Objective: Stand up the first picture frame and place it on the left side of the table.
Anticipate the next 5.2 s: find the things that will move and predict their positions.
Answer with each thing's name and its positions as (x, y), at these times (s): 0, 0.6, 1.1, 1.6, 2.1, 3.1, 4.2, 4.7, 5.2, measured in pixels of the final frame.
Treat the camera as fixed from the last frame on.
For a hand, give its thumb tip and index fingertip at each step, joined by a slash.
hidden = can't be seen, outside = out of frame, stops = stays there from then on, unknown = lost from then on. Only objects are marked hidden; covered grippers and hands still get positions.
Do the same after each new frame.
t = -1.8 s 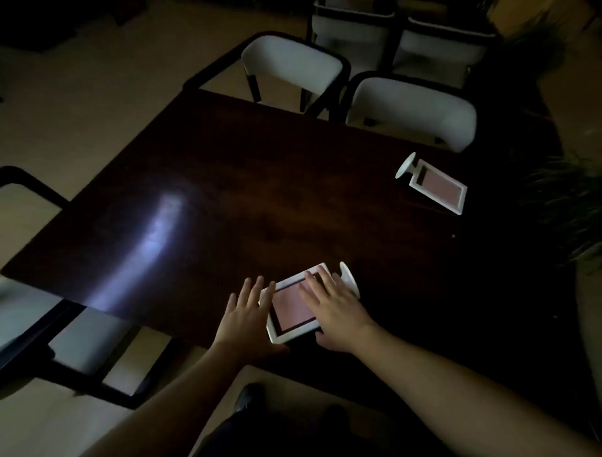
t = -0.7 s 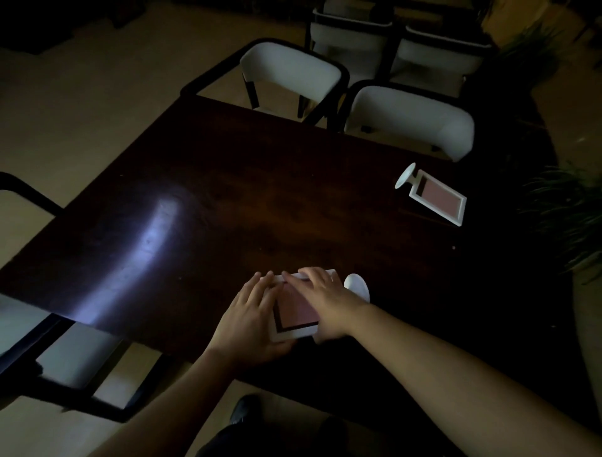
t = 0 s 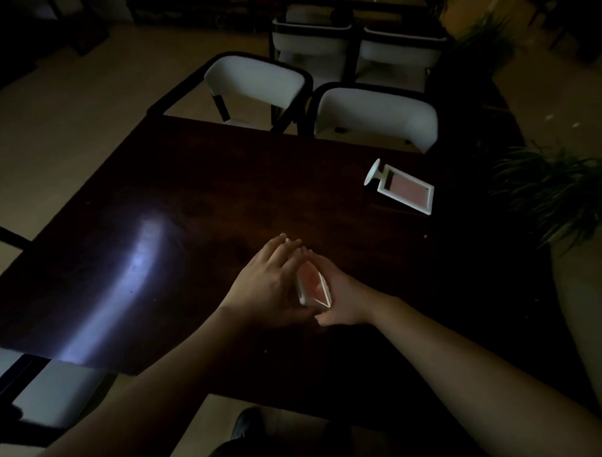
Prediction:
white picture frame with pink card: (310, 285) (340, 271) (344, 262) (344, 262) (344, 262) (344, 263) (297, 255) (254, 245) (212, 230)
left hand: (320, 309)/(304, 250) (365, 284)/(348, 235) (330, 290)/(301, 234) (330, 325)/(312, 269) (335, 333)/(322, 281) (337, 339)/(328, 285) (295, 321)/(288, 283) (243, 307)/(243, 271) (197, 291)/(202, 257)
right hand: (315, 320)/(304, 246) (348, 296)/(336, 267) (355, 282)/(355, 264) (356, 309)/(376, 281) (337, 320)/(350, 290) (331, 317)/(339, 290) (297, 309)/(300, 283) (249, 298)/(255, 272) (204, 283)/(217, 259)

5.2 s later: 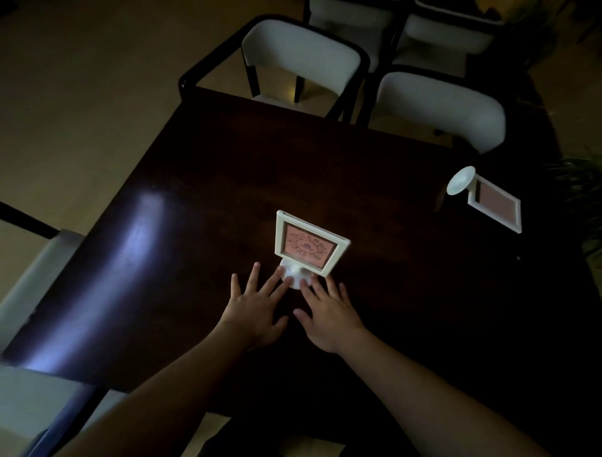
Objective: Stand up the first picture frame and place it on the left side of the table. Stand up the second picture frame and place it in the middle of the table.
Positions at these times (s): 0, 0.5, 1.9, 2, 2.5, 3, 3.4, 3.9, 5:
white picture frame with pink card: (308, 247) (276, 236) (184, 173) (174, 169) (151, 161) (144, 160) (144, 160) (144, 160) hidden
left hand: (289, 316)/(289, 274) (255, 304)/(257, 263) (173, 241)/(177, 206) (167, 238)/(170, 203) (150, 231)/(151, 198) (150, 234)/(150, 198) (180, 248)/(182, 209) (290, 306)/(291, 251) (493, 304)/(504, 246)
right hand: (296, 307)/(302, 276) (264, 296)/(275, 265) (182, 234)/(195, 211) (174, 232)/(188, 208) (158, 223)/(169, 202) (158, 231)/(170, 206) (196, 251)/(217, 222) (302, 307)/(327, 270) (523, 311)/(554, 280)

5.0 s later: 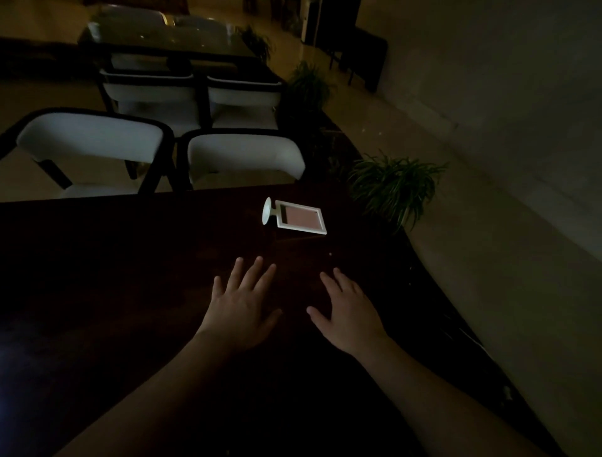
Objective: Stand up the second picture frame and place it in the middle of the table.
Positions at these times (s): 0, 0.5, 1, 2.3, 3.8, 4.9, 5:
white picture frame with pink and green card: (301, 218) (301, 218) (301, 218) (291, 227) (258, 234) (265, 227) (266, 226)
left hand: (282, 310)/(271, 260) (281, 280)/(272, 241) (296, 240)/(289, 209) (277, 234)/(280, 207) (269, 290)/(254, 267) (285, 280)/(264, 253) (286, 280)/(264, 253)
right hand: (308, 305)/(322, 268) (311, 261)/(322, 231) (314, 237)/(313, 206) (302, 241)/(296, 207) (252, 220)/(245, 207) (291, 214)/(286, 195) (291, 215)/(290, 192)

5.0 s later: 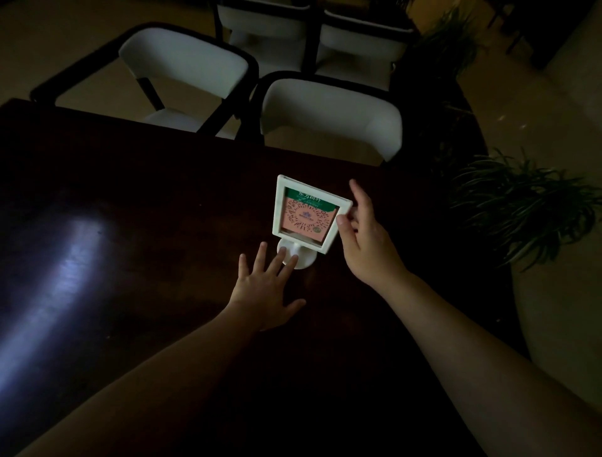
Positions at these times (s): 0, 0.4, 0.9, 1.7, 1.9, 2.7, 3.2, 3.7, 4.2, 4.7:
white picture frame with pink and green card: (308, 217) (309, 217) (308, 217) (264, 230) (241, 239) (127, 264) (40, 244) outside outside outside
left hand: (305, 299)/(293, 251) (302, 295)/(289, 251) (292, 291)/(291, 255) (242, 312)/(244, 270) (218, 325)/(223, 278) (123, 354)/(124, 305) (31, 335)/(44, 286) outside outside outside
right hand: (338, 218)/(349, 183) (336, 262)/(345, 235) (306, 285)/(306, 257) (252, 306)/(261, 273) (229, 316)/(240, 281) (120, 348)/(144, 305) (27, 331)/(63, 289) outside/(0, 273) outside outside

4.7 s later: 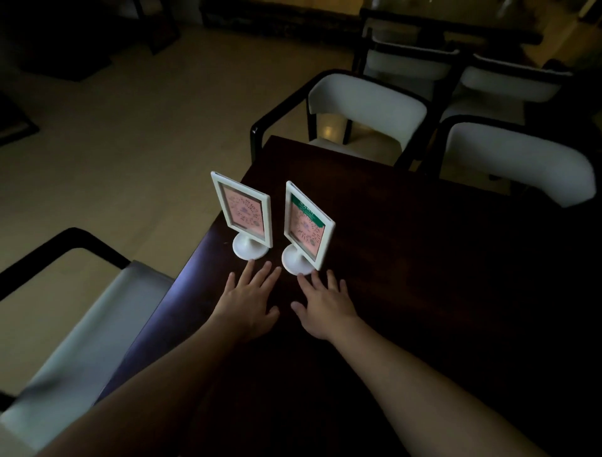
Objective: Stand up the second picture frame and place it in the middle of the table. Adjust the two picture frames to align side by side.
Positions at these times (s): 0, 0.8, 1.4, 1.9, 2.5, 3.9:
left hand: (276, 307)/(275, 263) (237, 189)/(237, 138) (243, 193)/(263, 179) (240, 184)/(261, 183) (245, 183)/(264, 184) (249, 186)/(265, 186)
right hand: (293, 300)/(301, 271) (287, 206)/(291, 171) (306, 205)/(313, 193) (312, 209)/(309, 198) (316, 207)/(304, 198) (314, 204)/(305, 199)

